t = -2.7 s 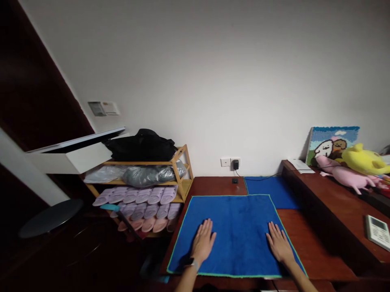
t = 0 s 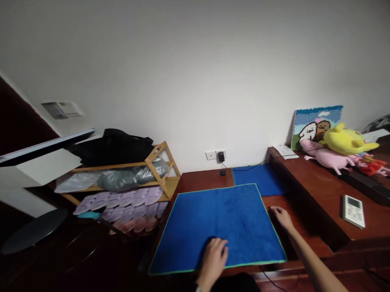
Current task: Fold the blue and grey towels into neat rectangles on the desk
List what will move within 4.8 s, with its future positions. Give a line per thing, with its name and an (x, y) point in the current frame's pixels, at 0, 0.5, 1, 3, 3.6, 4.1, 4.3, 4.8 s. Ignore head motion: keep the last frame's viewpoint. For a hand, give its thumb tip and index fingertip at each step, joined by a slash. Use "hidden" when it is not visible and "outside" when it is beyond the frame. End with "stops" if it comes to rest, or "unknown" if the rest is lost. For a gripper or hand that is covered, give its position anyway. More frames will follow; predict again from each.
blue towel with green trim: (218, 224) (217, 226) (217, 224) (179, 238) (180, 265) outside outside outside
right hand: (273, 208)/(269, 209) (254, 184)/(256, 186) (252, 180)/(253, 181) (178, 198)/(177, 196) (203, 204)/(206, 200) (264, 223)/(257, 207) (276, 244)/(269, 227) (294, 266)/(289, 250)

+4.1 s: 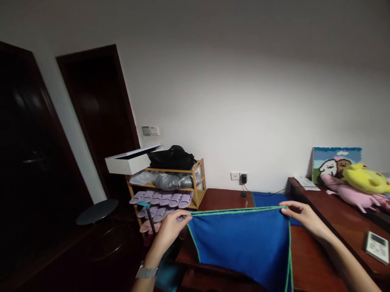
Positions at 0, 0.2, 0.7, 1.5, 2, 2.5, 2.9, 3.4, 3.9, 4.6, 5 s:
blue towel with green trim: (243, 243) (242, 251) (247, 269) (229, 241) (219, 240) (225, 237) (225, 232) stops
left hand: (190, 216)/(191, 216) (192, 220)/(190, 221) (190, 241)/(183, 243) (213, 223)/(214, 220) (207, 253)/(204, 243) (219, 238)/(219, 227) (222, 239)/(220, 228) (239, 213)/(239, 209) (226, 209)/(226, 203) (239, 213)/(240, 208) (219, 209)/(217, 203)
right hand: (282, 209)/(278, 206) (291, 225)/(287, 222) (305, 246)/(303, 243) (240, 226)/(241, 221) (237, 231)/(235, 222) (240, 221)/(242, 214) (240, 217)/(242, 210) (240, 217)/(244, 211) (239, 211)/(243, 206) stops

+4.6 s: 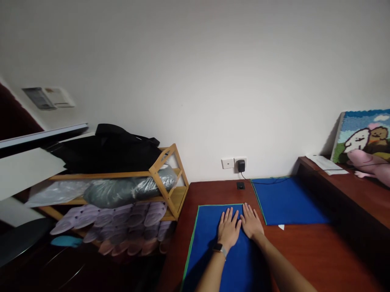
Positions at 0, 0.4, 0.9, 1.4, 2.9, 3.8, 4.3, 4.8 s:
left hand: (240, 221)/(239, 210) (209, 218)/(205, 207) (208, 218)/(204, 208) (240, 236)/(237, 221) (204, 275)/(198, 252) outside/(201, 272) outside/(197, 274) outside/(240, 278)
right hand: (242, 215)/(244, 205) (241, 215)/(244, 205) (241, 223)/(244, 212) (241, 226)/(243, 214) (247, 259)/(249, 240) (249, 278)/(251, 255) outside/(255, 283) outside/(252, 284)

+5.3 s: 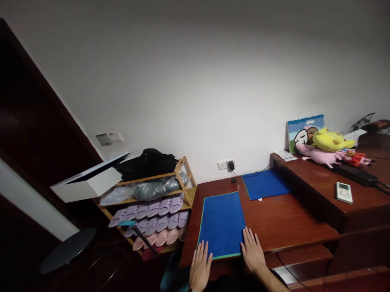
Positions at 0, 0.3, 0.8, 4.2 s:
left hand: (210, 255)/(208, 241) (210, 255)/(207, 242) (235, 248)/(234, 234) (215, 239)/(214, 231)
right hand: (242, 243)/(244, 230) (244, 248)/(246, 234) (243, 253)/(242, 238) (246, 214)/(241, 209)

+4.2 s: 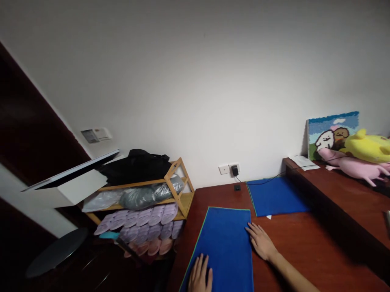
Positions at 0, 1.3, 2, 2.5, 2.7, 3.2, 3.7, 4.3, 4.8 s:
blue towel with green trim: (224, 250) (224, 250) (224, 250) (202, 242) (199, 246) outside outside (295, 190) (294, 251)
blue towel with green trim and white tag: (277, 196) (281, 212) (287, 234) stops
left hand: (211, 269)/(210, 256) (186, 262)/(183, 248) outside/(232, 282) (212, 270)/(214, 268) (204, 286)/(206, 281) (149, 288)/(156, 270) (214, 269)/(215, 269) (237, 188)/(236, 190) (256, 272)/(259, 279)
right hand: (251, 237)/(245, 228) (272, 233)/(270, 221) (238, 215)/(238, 218) (225, 203)/(228, 206) (227, 198)/(229, 200) (284, 207)/(280, 200) outside (349, 174)/(341, 176) (361, 274)/(347, 269)

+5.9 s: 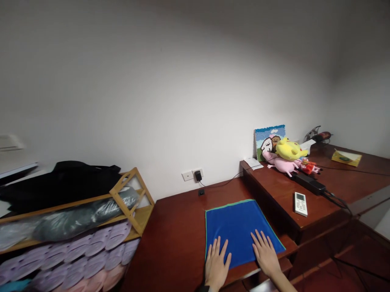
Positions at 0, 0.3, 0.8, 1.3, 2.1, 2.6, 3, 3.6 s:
blue towel with green trim: (240, 235) (220, 244) (208, 254) (204, 249) (206, 257) (207, 266) (218, 284) outside
blue towel with green trim and white tag: (235, 214) (215, 222) (203, 230) (203, 230) (204, 231) (205, 239) (214, 250) (227, 290)
left hand: (229, 255)/(227, 240) (205, 270)/(204, 254) (200, 249)/(200, 237) (184, 237)/(180, 228) (171, 287)/outside outside outside outside
right hand: (252, 246)/(251, 233) (232, 258)/(231, 243) (213, 252)/(213, 239) (216, 219)/(216, 211) (241, 248)/(241, 249) (238, 259)/(244, 267) (255, 271)/(256, 259) outside

